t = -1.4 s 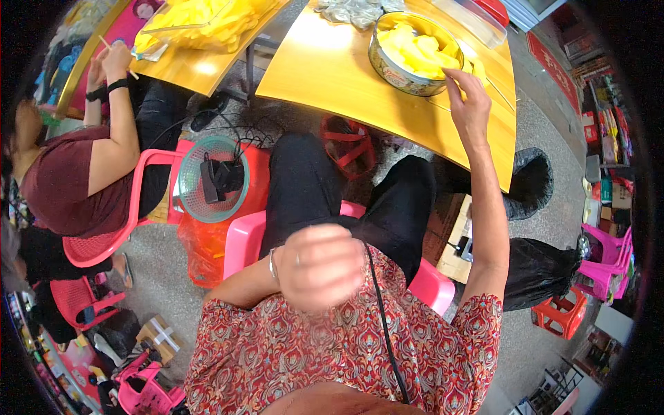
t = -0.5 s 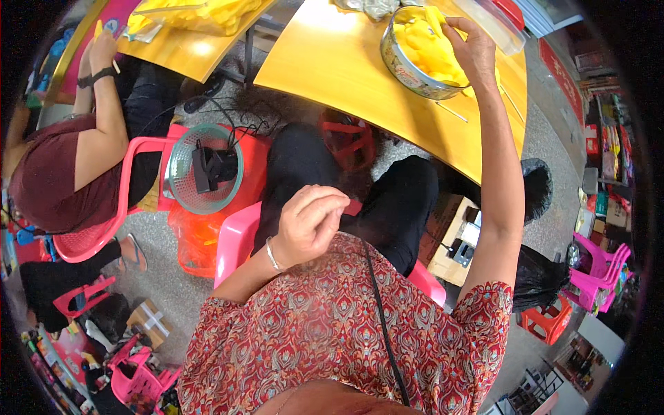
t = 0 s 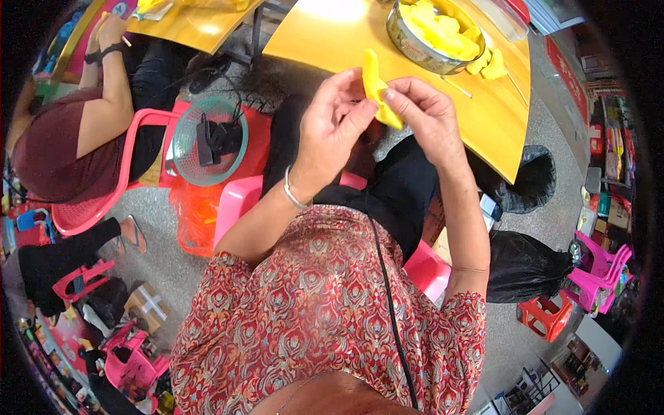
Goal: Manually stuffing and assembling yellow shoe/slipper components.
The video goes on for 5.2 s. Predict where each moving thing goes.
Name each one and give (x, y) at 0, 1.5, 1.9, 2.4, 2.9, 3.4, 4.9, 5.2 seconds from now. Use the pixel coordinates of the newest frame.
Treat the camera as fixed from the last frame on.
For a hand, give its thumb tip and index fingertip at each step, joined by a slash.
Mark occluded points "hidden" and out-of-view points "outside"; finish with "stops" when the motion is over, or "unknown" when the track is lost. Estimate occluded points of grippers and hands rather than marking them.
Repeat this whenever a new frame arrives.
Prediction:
yellow fabric shell: (377, 91) (322, 107) (313, 115) (310, 122) (302, 118) (319, 115) (338, 139) (342, 120)
small clear bag of filling: hidden hidden hidden outside outside (349, 95) (366, 158) (368, 149)
left hand: (372, 107)/(359, 73) (307, 103)/(314, 95) (304, 110)/(307, 102) (308, 118)/(308, 112) (296, 112)/(299, 107) (328, 103)/(327, 87) (338, 127)/(327, 102) (348, 141)/(343, 135)
right hand: (388, 95)/(381, 93) (365, 96)/(360, 89) outside outside outside (368, 87)/(360, 80) (351, 142)/(348, 140) (355, 137)/(355, 133)

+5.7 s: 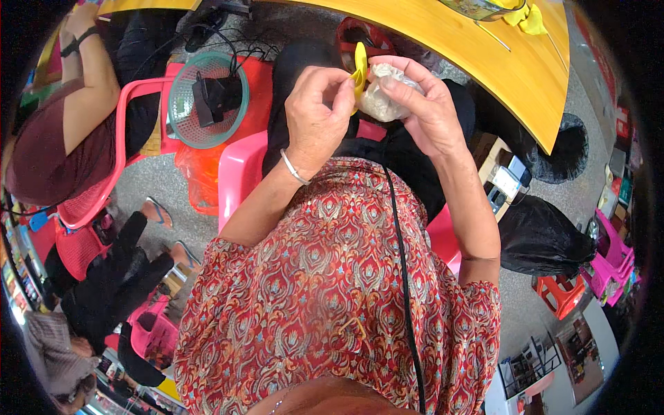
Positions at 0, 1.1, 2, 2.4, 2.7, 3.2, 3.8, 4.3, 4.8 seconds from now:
yellow fabric shell: (359, 71) (356, 65) (381, 67) (357, 44) (353, 52) (377, 71) (377, 71) (370, 97) (372, 97)
small clear bag of filling: (385, 95) (390, 94) (405, 94) (381, 80) (379, 95) (400, 98) (393, 105) (387, 121) (392, 120)
left hand: (347, 83)/(345, 78) (359, 91)/(359, 82) (386, 99)/(383, 89) (359, 76)/(353, 69) (362, 83)/(356, 77) (379, 100)/(377, 94) (380, 92)/(385, 73) (374, 102)/(379, 93) (381, 109)/(384, 92)
right hand: (382, 81)/(375, 65) (379, 89)/(383, 75) (393, 78)/(398, 70) (400, 76)/(383, 62) (388, 86)/(371, 77) (384, 85)/(388, 70) (387, 80)/(392, 77) (382, 93)/(379, 84) (382, 92)/(366, 65)

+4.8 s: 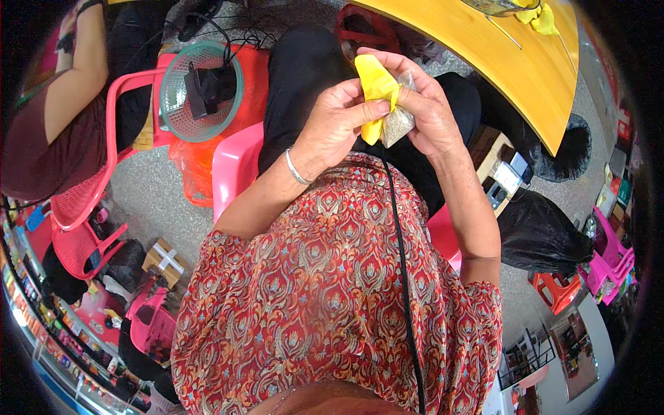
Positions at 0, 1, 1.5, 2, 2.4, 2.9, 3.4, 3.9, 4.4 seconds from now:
yellow fabric shell: (377, 91) (364, 80) (375, 85) (387, 77) (394, 71) (394, 79) (376, 77) (378, 81) (383, 87)
small clear bag of filling: (397, 116) (390, 105) (395, 106) (404, 102) (402, 102) (404, 105) (393, 105) stops
left hand: (386, 104)/(388, 86) (368, 89)/(378, 79) (371, 96)/(386, 90) (383, 104)/(374, 91) (384, 93)/(380, 87) (384, 105)/(384, 98) (377, 99)/(373, 96) (375, 101)/(376, 97) (372, 100)/(370, 97)
right hand: (388, 87)/(371, 57) (394, 105)/(394, 82) (388, 101)/(392, 77) (395, 93)/(397, 80) (395, 89)/(399, 81) (399, 89)/(402, 84) (395, 105)/(392, 77) (385, 114)/(385, 83) (391, 103)/(391, 89)

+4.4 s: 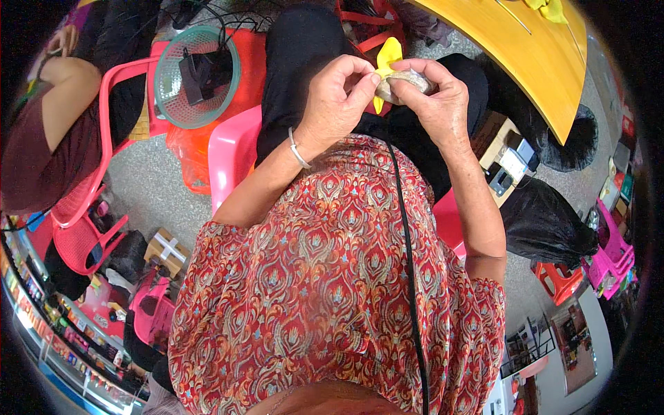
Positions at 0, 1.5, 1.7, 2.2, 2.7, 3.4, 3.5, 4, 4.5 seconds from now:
yellow fabric shell: (387, 66) (388, 67) (392, 61) (399, 72) (389, 68) (378, 65) (379, 65) (369, 72) (362, 67)
small clear bag of filling: (404, 86) (414, 83) (415, 79) (421, 84) (421, 81) (392, 85) (396, 86) (405, 85) (393, 89)
left hand: (375, 79)/(373, 76) (385, 91)/(383, 86) (385, 86)/(381, 80) (388, 61)/(398, 52) (391, 80)/(397, 65) (367, 65)/(386, 60) (372, 69)/(389, 63) (372, 83)/(390, 67) (370, 78)/(385, 58)
right hand: (396, 83)/(395, 68) (393, 85)/(395, 55) (395, 80)/(402, 52) (407, 75)/(411, 61) (406, 75)/(414, 67) (397, 86)/(389, 63) (400, 87)/(390, 63) (400, 92)/(393, 67) (383, 114)/(382, 82)

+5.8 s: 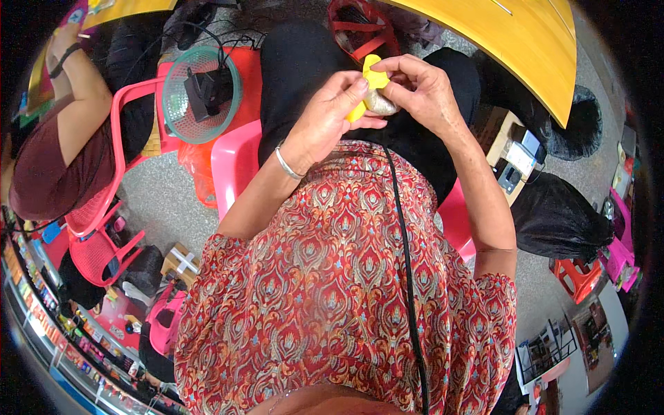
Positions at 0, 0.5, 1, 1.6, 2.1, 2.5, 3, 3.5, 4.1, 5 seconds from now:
yellow fabric shell: (370, 82) (367, 80) (370, 82) (368, 85) (359, 83) (344, 70) (341, 73) (339, 76) (351, 67) (353, 83)
small clear bag of filling: (381, 102) (381, 95) (382, 98) (379, 101) (390, 98) (373, 87) (370, 90) hidden hidden (375, 86)
left hand: (361, 82)/(374, 78) (351, 91)/(351, 83) (356, 92)/(356, 87) (354, 91)/(355, 86) (366, 97)/(356, 64) (345, 72)/(358, 63) (332, 69)/(355, 59) (345, 79)/(355, 61) (356, 75)/(362, 55) (358, 96)/(359, 59)
right hand: (384, 87)/(376, 69) (379, 81)/(377, 74) (379, 80)/(375, 71) (375, 89)/(369, 72) (380, 80)/(379, 84) (374, 76)/(371, 74) (365, 100)/(363, 79) (358, 90)/(353, 82) (368, 79)/(358, 64) (369, 92)/(361, 74)

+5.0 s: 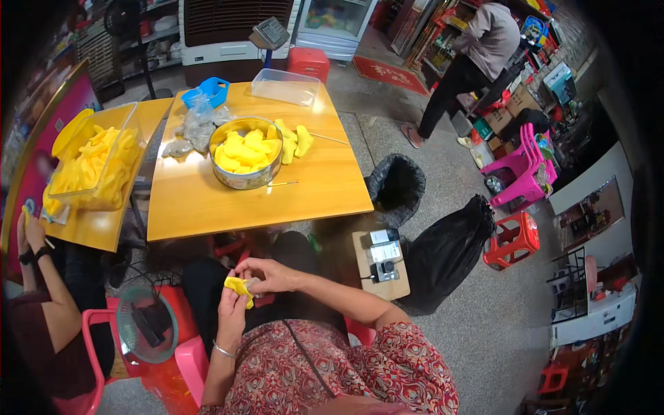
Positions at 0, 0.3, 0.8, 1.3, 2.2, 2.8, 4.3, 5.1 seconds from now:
yellow fabric shell: (239, 287) (237, 287) (239, 286) (240, 291) (230, 283) (226, 283) (227, 285) (231, 283)
left hand: (245, 293)/(235, 271) (242, 293)/(238, 277) (247, 291)/(250, 283) (247, 293)/(247, 288) (220, 284)/(231, 271) (211, 281)/(223, 267) (224, 285)/(226, 271) (229, 286)/(232, 274)

